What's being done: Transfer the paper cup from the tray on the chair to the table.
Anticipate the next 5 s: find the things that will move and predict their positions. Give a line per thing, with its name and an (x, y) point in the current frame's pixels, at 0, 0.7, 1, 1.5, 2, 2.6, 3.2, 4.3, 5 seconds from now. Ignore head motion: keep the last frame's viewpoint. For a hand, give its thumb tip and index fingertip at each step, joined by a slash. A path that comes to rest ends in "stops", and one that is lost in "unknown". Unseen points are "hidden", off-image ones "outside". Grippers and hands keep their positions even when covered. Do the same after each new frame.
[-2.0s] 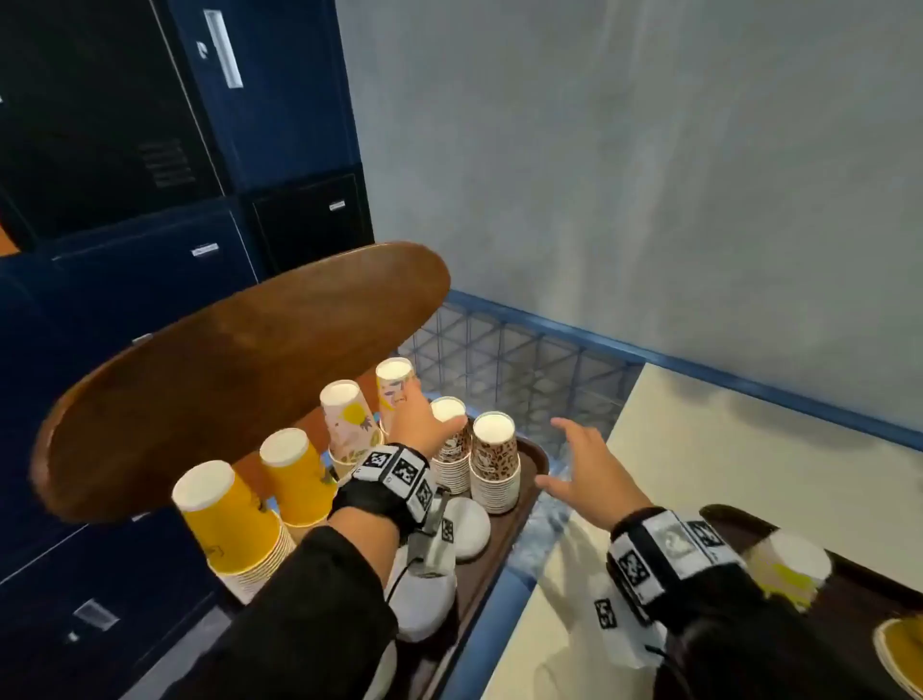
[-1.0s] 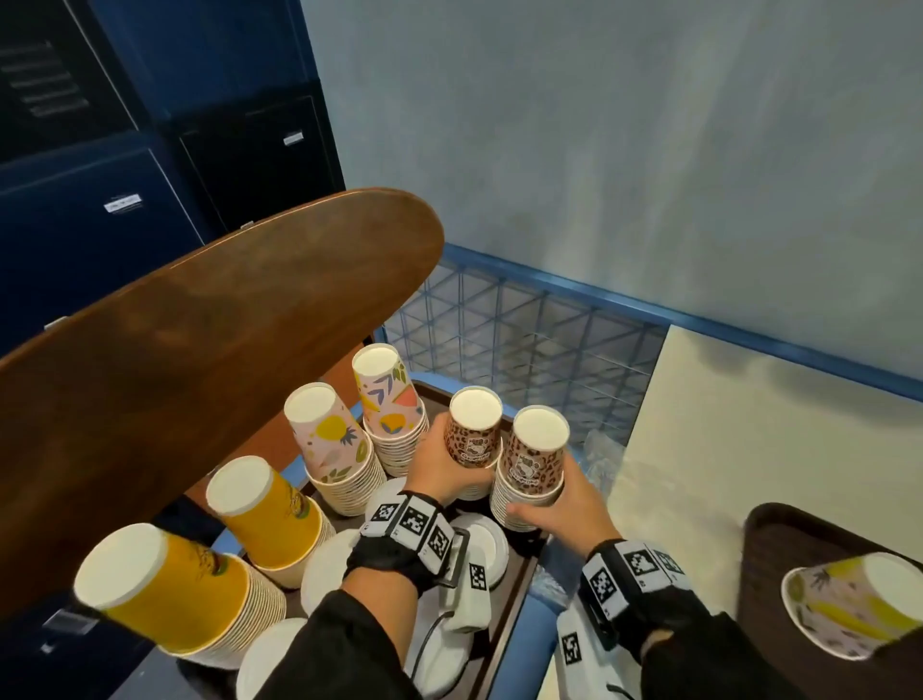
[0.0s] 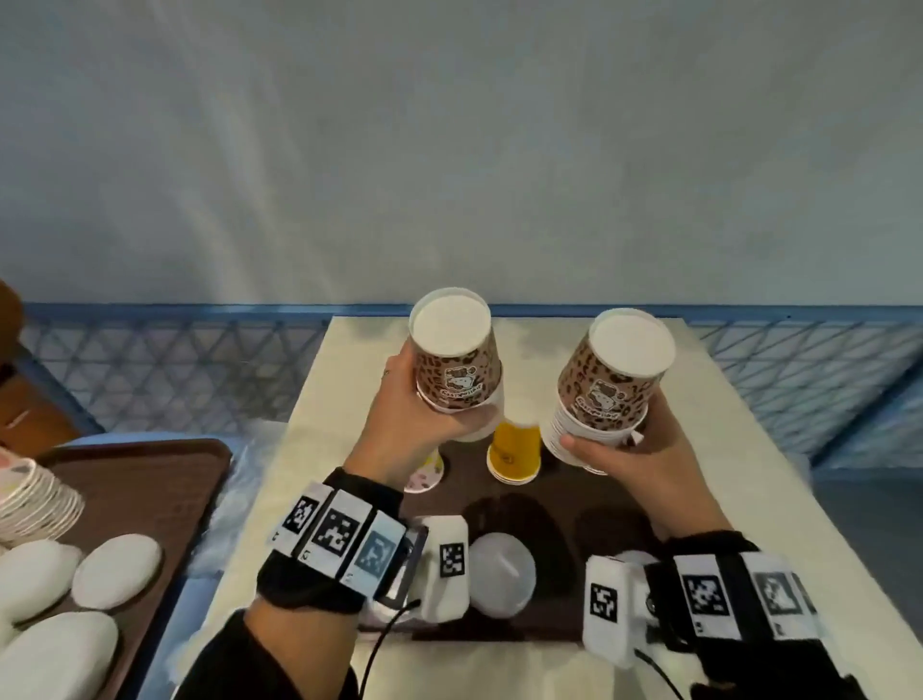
leopard-print paper cup stack: (457, 364) (701, 436) (702, 455) (702, 457) (699, 450) stops
leopard-print paper cup stack: (610, 387) (774, 454) (761, 463) (767, 467) (775, 452) stops
left hand: (500, 415)/(464, 339) (731, 479)/(693, 425) (730, 496)/(696, 445) (729, 506)/(679, 432) (626, 442)/(587, 384) outside outside outside outside
right hand: (562, 448)/(601, 370) (737, 484)/(777, 451) (729, 498)/(763, 461) (738, 506)/(791, 461) (689, 431)/(730, 371) (43, 541)/(89, 415) outside outside outside

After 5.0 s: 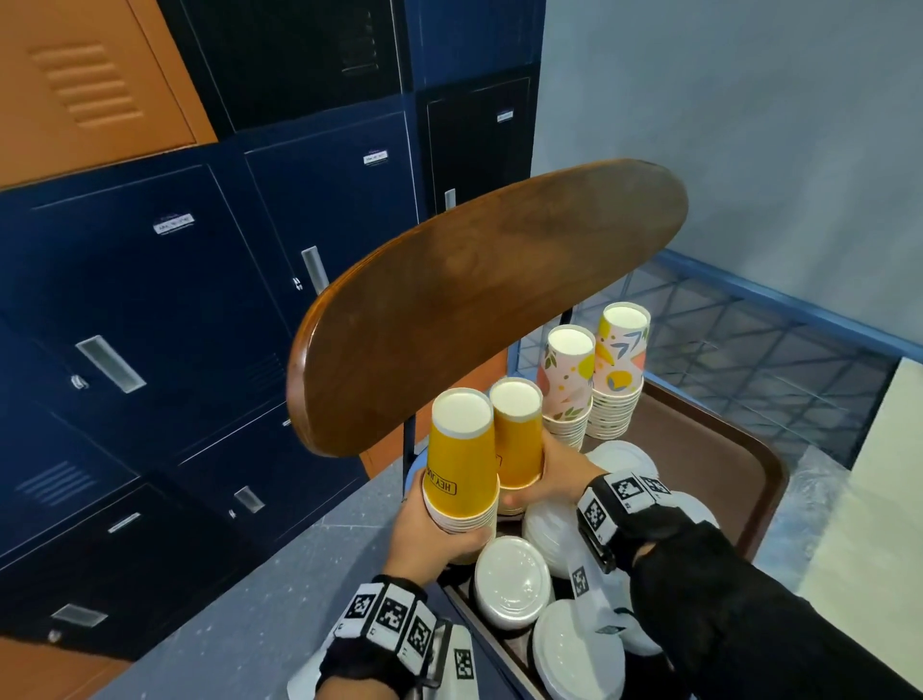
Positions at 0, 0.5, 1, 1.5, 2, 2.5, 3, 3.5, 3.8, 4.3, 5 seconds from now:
taller yellow paper cup stack: (461, 462) (464, 444) (763, 494) outside hidden hidden hidden hidden hidden hidden hidden
shorter yellow paper cup stack: (516, 437) (526, 415) (878, 469) outside hidden hidden hidden hidden hidden hidden hidden
left hand: (508, 532)/(456, 460) (502, 523)/(467, 448) (797, 638)/(709, 468) outside unknown
right hand: (497, 508)/(508, 420) (499, 481)/(508, 405) (793, 542)/(813, 447) outside unknown

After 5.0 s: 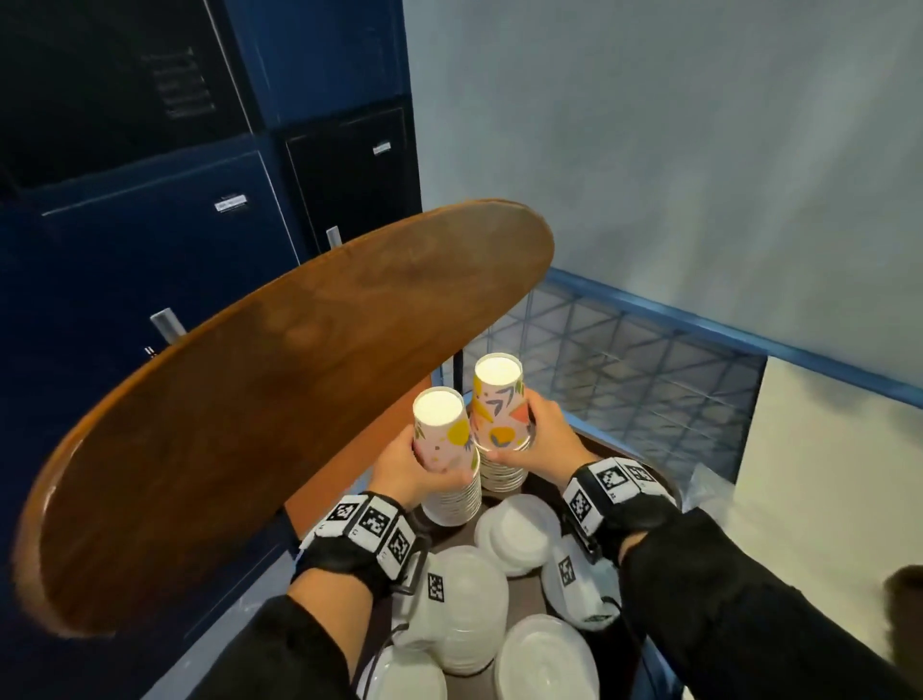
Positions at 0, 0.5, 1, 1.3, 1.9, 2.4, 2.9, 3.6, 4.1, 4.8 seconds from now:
pink lemon-print paper cup stack: (444, 450) (444, 457) (458, 419) (525, 397) outside hidden hidden hidden hidden hidden
pink blue-leaf-print paper cup stack: (500, 419) (506, 424) (532, 386) (632, 374) outside hidden hidden hidden hidden hidden
left hand: (472, 481)/(443, 435) (479, 515)/(444, 460) (485, 476)/(461, 418) (576, 479)/(537, 397) outside unknown
right hand: (477, 457)/(502, 396) (481, 475)/(483, 433) (514, 445)/(538, 385) (582, 440)/(627, 372) outside unknown

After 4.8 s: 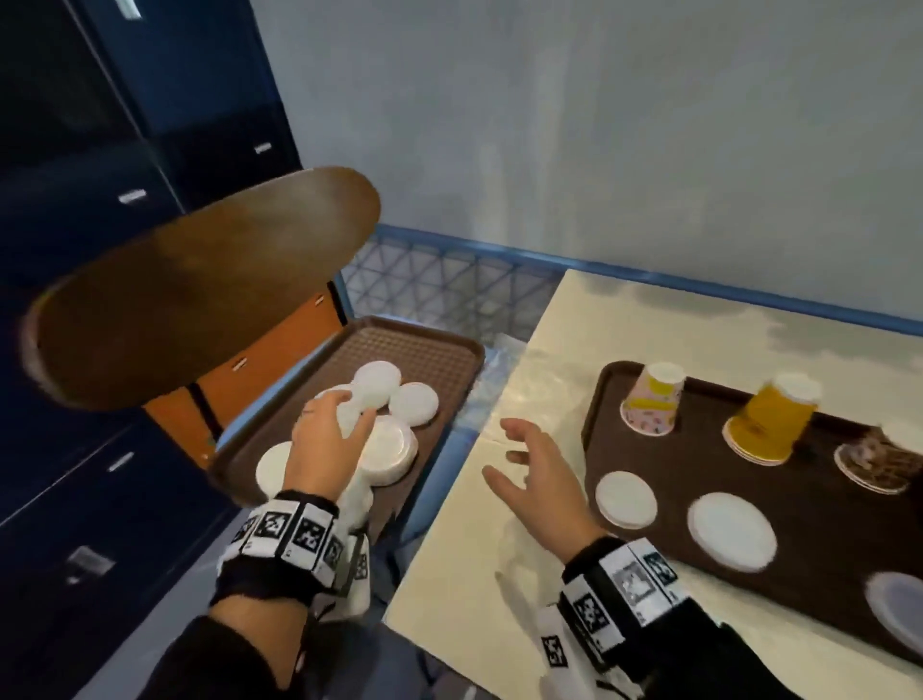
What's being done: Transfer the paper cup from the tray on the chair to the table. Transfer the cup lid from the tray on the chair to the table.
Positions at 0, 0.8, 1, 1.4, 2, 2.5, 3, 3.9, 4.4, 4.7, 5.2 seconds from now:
stack of white cup lids: (277, 469) (290, 473) (288, 473) (287, 454) (713, 522) (871, 683) (857, 682) stops
stack of white cup lids: (353, 501) (334, 498) (332, 498) (371, 467) (823, 581) outside outside outside stops
stack of large translucent cup lids: (340, 410) (340, 410) (340, 410) (340, 410) (340, 410) (340, 410) (340, 410) (340, 410) (340, 410) (340, 410) (323, 431)
left hand: (366, 416)/(347, 398) (303, 477)/(280, 459) (307, 477)/(275, 462) (301, 464)/(302, 441) (743, 496)/(708, 490) (882, 664)/(826, 634) (858, 652)/(799, 639) (781, 521)/(746, 497) (395, 392)/(365, 372) (342, 394)/(311, 385) (327, 429)/(321, 423)
right hand: (480, 469)/(493, 423) (323, 497)/(382, 481) (314, 498)/(373, 482) (369, 463)/(385, 451) (854, 586)/(847, 567) outside outside (895, 591)/outside (446, 432)/(472, 401) (380, 440)/(415, 424) (365, 466)/(405, 431)

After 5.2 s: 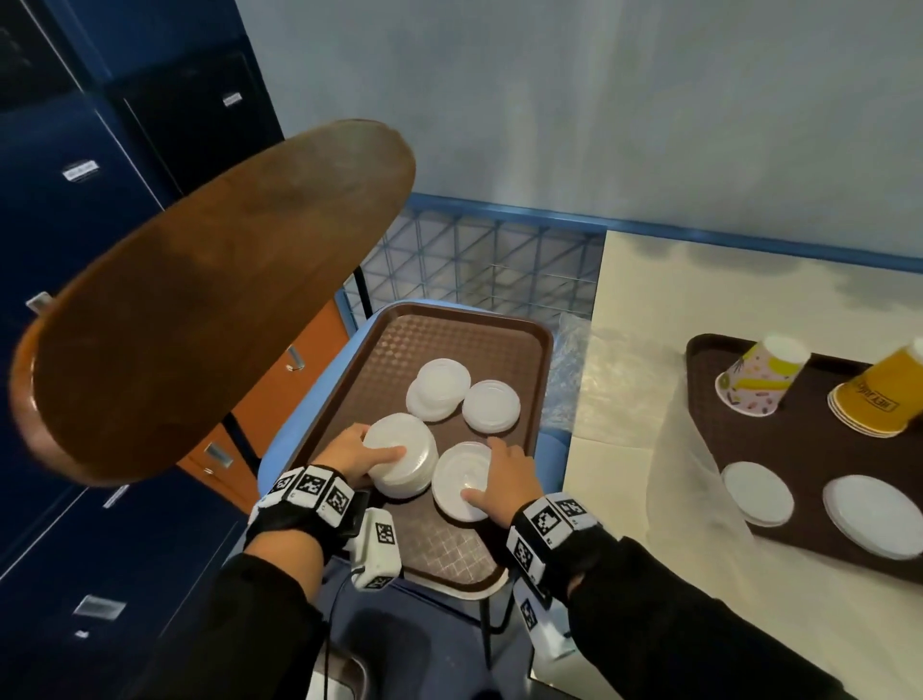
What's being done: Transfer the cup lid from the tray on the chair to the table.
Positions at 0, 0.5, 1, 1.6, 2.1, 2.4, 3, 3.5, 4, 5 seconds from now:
stack of large translucent cup lids: (399, 453) (397, 466) (562, 437) (888, 593) (864, 600) (867, 602) outside stops
stack of large glossy cup lids: (463, 481) (466, 489) (662, 477) outside (907, 633) stops
stack of small white cup lids: (438, 388) (438, 388) (438, 388) (438, 388) (438, 388) (438, 388) (438, 388) (438, 388) (444, 393) (644, 406)
stack of small white cup lids: (490, 406) (490, 406) (490, 406) (490, 406) (490, 406) (490, 406) (490, 406) (490, 406) (483, 407) (730, 448)
left hand: (405, 450)/(388, 441) (407, 469)/(391, 465) (566, 437)/(557, 422) (905, 600)/(802, 545) (856, 597)/(779, 552) (869, 604)/(753, 541) (728, 509)/(691, 501) (467, 383)/(430, 366) (454, 392)/(426, 378) (630, 379)/(624, 381)
right hand: (460, 489)/(491, 441) (457, 501)/(493, 458) (669, 469)/(688, 441) outside outside outside outside (548, 423)/(554, 382) (475, 420)/(477, 380) (754, 445)/(753, 408)

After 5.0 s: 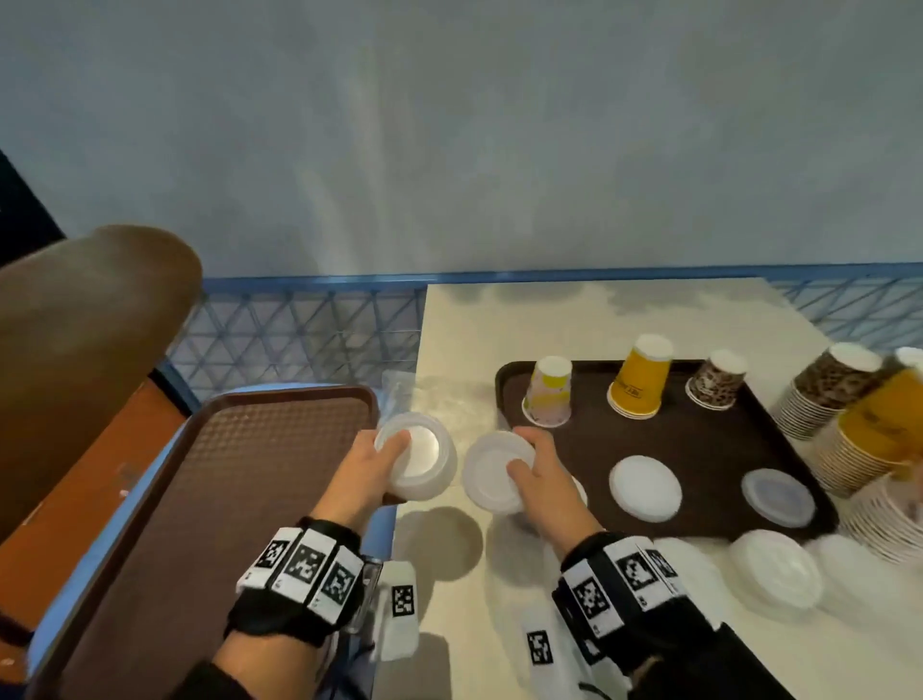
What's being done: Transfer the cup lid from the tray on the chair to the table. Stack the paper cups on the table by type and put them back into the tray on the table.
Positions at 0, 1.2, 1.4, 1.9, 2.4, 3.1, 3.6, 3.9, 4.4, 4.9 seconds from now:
pink lemon-print paper cup stack: (887, 517) (887, 517) (887, 517) (887, 517) (887, 517) (896, 491) (920, 483) outside (864, 383) (569, 312)
pink blue-leaf-print paper cup stack: outside outside outside outside outside outside outside outside outside (854, 402)
stack of small white cup lids: (415, 455) (864, 549) outside outside outside outside outside outside outside hidden
stack of small white cup lids: (499, 471) (841, 599) (875, 597) (886, 653) (839, 647) (796, 638) (796, 638) (796, 638) (796, 638) hidden
left hand: (403, 432)/(407, 433) (824, 515)/(808, 504) (888, 528)/(862, 509) outside outside/(910, 570) outside/(893, 499) outside/(916, 473) outside outside/(864, 384) (626, 360)/(566, 324)
right hand: (511, 463)/(512, 429) outside outside outside outside outside outside outside outside (806, 465)/(823, 406)

